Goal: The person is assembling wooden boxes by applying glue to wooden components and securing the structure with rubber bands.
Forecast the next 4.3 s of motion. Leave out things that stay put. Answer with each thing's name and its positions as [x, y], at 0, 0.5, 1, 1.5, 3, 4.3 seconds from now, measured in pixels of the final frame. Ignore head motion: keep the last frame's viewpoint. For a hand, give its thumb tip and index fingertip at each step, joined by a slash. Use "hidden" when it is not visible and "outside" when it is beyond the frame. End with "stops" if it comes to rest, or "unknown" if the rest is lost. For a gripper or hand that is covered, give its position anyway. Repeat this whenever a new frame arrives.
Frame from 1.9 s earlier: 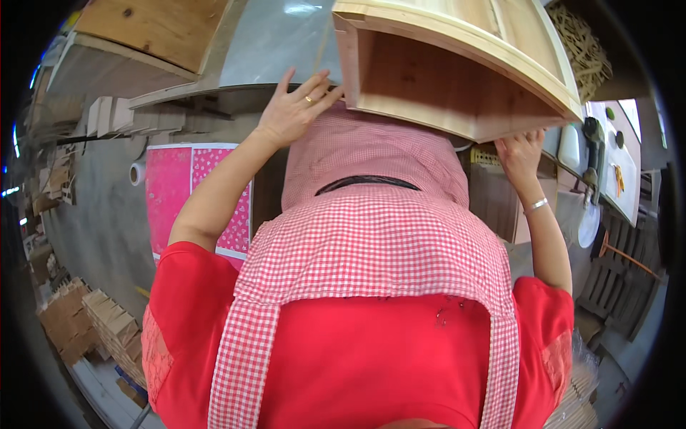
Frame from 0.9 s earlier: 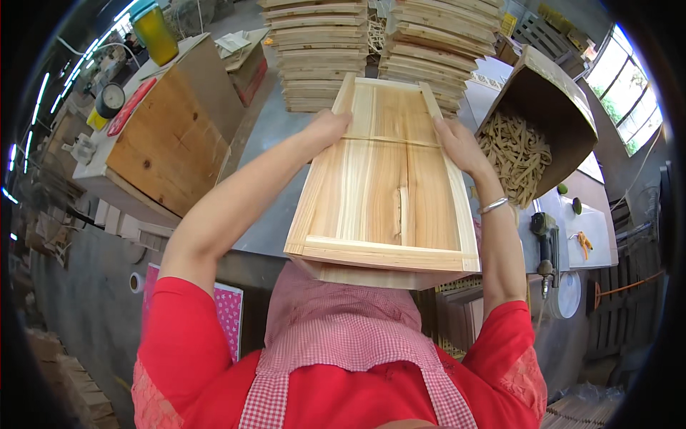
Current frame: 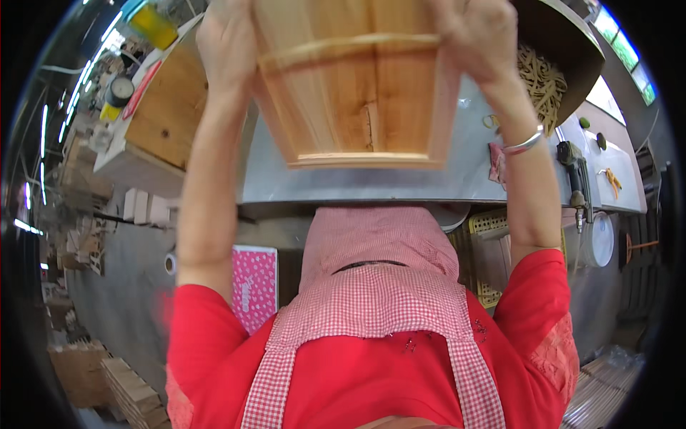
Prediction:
wooden box: [356, 75] [345, 62] [323, 78] [355, 76] [357, 70] [347, 67]
pink rag: [497, 164] [497, 164] [497, 164] [497, 164] [452, 115] [492, 168]
tan rubber band: [348, 44] [375, 102] [360, 147] [354, 157] [393, 104] [390, 148]
left hand: outside/[253, 6] [280, 59]/[282, 64] [262, 106]/[264, 102] outside outside [315, 73]/[328, 83]
right hand: outside [419, 63]/[447, 26] [446, 95]/[448, 74] [422, 84]/[417, 101] [463, 128]/[457, 113] outside

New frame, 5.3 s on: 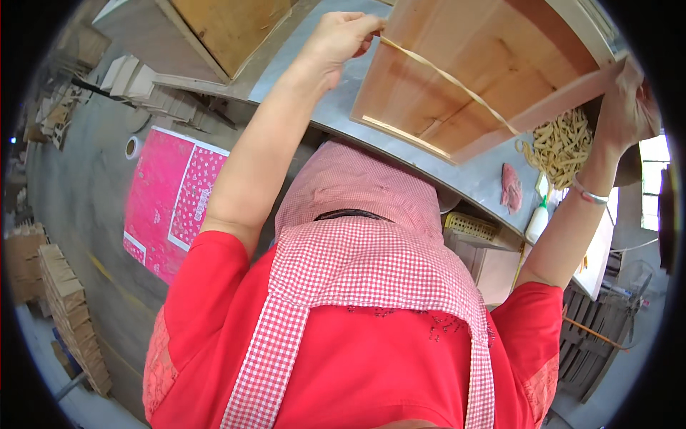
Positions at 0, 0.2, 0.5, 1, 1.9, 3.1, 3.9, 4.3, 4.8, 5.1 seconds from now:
wooden box: [477, 75] [483, 75] [467, 72] [467, 72] [467, 72] [467, 72] [516, 1] outside [520, 4] [496, 17]
tan rubber band: [450, 80] [453, 85] [450, 86] [450, 86] [450, 86] [450, 86] [472, 49] [471, 63] [469, 78] [468, 85]
left hand: [382, 24]/[382, 39] [371, 40]/[370, 52] [281, 237]/[280, 238] [271, 268]/[279, 254] [258, 283]/[266, 282] [246, 311]/[257, 301] unknown

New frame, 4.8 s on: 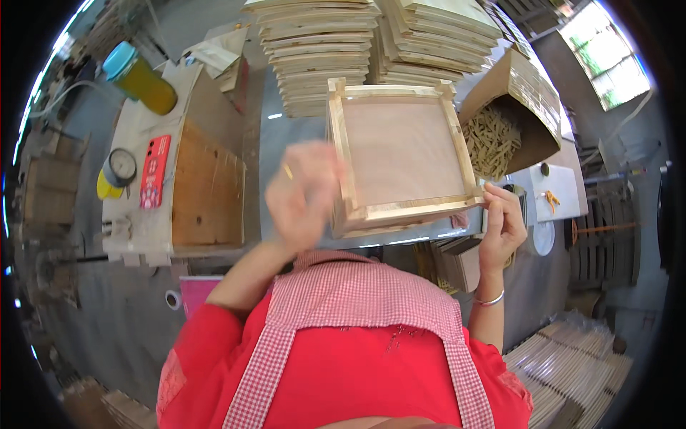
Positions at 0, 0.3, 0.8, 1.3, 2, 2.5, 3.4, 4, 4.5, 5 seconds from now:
wooden box: [400, 156] [388, 153] [387, 159] [365, 152] [377, 156] [388, 156] [353, 163] [343, 161] [336, 169] [336, 169]
tan rubber band: [382, 230] [383, 228] [380, 226] [377, 225] hidden hidden [403, 187] hidden hidden [427, 180]
tan rubber band: hidden hidden hidden hidden hidden hidden [475, 169] [453, 163] [522, 152] [404, 146]
left hand: [336, 187]/[340, 169] [318, 67]/[336, 73] [327, 79]/[344, 94] [277, 87]/[299, 93] [287, 171]/[310, 170] [332, 63]/[349, 80] [297, 65]/[309, 86] [311, 69]/[314, 76] [411, 136]/[416, 107] [293, 95]/[320, 107]
right hand: [493, 201]/[486, 197] [463, 91]/[457, 86] [441, 76]/[440, 87] [484, 157]/[474, 163] [446, 77]/[442, 93] [450, 84]/[448, 103] [440, 118]/[437, 118] [444, 152]/[442, 156] [436, 154]/[433, 129] [489, 187]/[489, 185]

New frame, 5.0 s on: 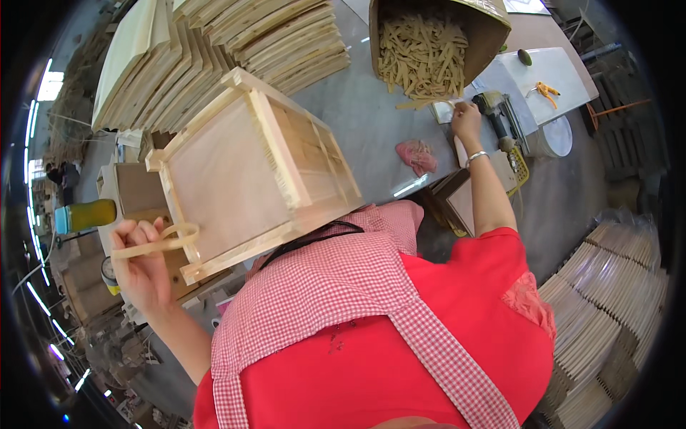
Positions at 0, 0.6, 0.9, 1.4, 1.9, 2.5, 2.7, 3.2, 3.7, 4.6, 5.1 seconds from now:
tan rubber band: [161, 241] [162, 246] [166, 249] [167, 252] [164, 256] [164, 258] [165, 257] [166, 259] [167, 259] [167, 259] [130, 277]
tan rubber band: hidden [456, 97] [452, 105] [389, 148] [419, 128] [422, 148] [422, 147] [423, 144] [424, 145] [426, 146] [414, 81]
left hand: [111, 237]/[130, 225] [116, 252]/[133, 239] [120, 256]/[135, 241] [123, 262]/[139, 247] [119, 264]/[135, 250] [124, 267]/[139, 251] [124, 265]/[140, 249] [122, 268]/[137, 249] [125, 267]/[140, 249] [125, 269]/[139, 250] [114, 259]/[119, 243]
right hand: [453, 107]/[453, 103] [456, 102]/[455, 102] [452, 104]/[451, 106] [409, 155]/[411, 148] [427, 137]/[427, 137] [423, 149]/[424, 146] [427, 161]/[425, 152] [418, 163]/[422, 160] [420, 164]/[422, 166] [423, 167]/[435, 173] [412, 73]/[412, 71]

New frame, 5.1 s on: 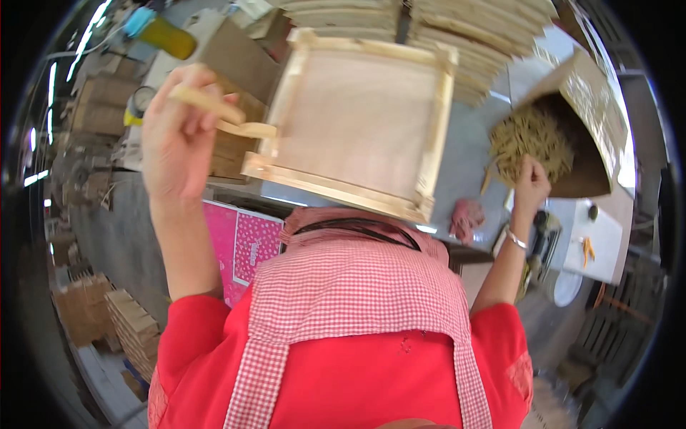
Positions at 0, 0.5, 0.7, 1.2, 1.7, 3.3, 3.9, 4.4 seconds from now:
wooden box: [359, 123] [359, 123] [359, 123] [359, 123] [359, 123] [351, 121] [347, 107] [330, 101]
tan rubber band: hidden hidden hidden hidden hidden [345, 196] [365, 189] [348, 187]
tan rubber band: [227, 116] [294, 163] [358, 41] [341, 123] [329, 196] [337, 169] [333, 156] [324, 157]
left hand: [188, 85]/[208, 74] [282, 156]/[259, 137] [277, 65]/[267, 58] [255, 187]/[259, 126] [266, 180]/[238, 178] [282, 68]/[293, 48] [263, 78]/[267, 58] [255, 109]/[275, 109]
right hand: [523, 157]/[522, 155] [330, 240]/[332, 241] [475, 79]/[501, 97] [443, 230]/[473, 156] [437, 218]/[455, 221] [466, 110]/[454, 70] [417, 78]/[415, 61] [430, 114]/[432, 109]

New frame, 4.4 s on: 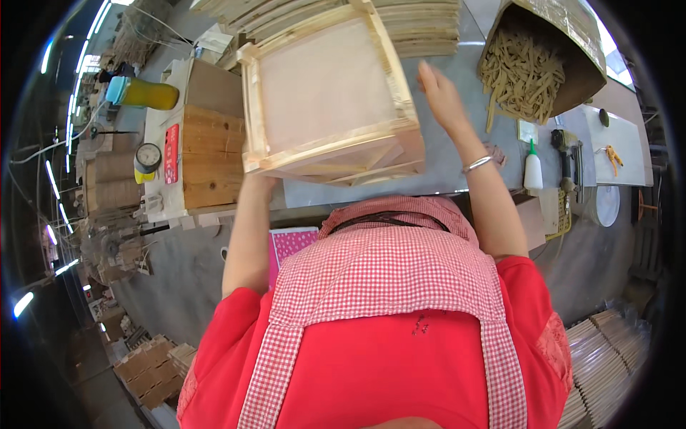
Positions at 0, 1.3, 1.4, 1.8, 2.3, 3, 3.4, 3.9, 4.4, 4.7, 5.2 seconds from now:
wooden box: [327, 97] [389, 88] [398, 91] [377, 91] [265, 149] [265, 151] [273, 141] [266, 129] [228, 159] [213, 146] [373, 85]
tan rubber band: [370, 172] hidden hidden [366, 183] [323, 178] [254, 172] hidden hidden hidden hidden hidden
tan rubber band: [338, 148] hidden hidden hidden [274, 136] [264, 140] [226, 167] [228, 133] hidden hidden hidden
left hand: [260, 123]/[279, 118] [236, 122]/[290, 96] [239, 129]/[293, 103] [262, 126]/[296, 114] [266, 128]/[275, 133] [306, 209]/[261, 160] [242, 214]/[230, 147] [220, 163]/[235, 111] [189, 148]/[214, 106] [158, 220]/[194, 201] [279, 48]/[270, 26]
right hand: [420, 76]/[420, 72] [480, 166]/[493, 135] [492, 162]/[498, 134] [497, 129]/[499, 114] [278, 176]/[254, 154] [282, 171]/[257, 148] [287, 168]/[265, 146] [287, 169]/[262, 146] [233, 180]/[227, 133] [206, 164]/[223, 108] [425, 32]/outside

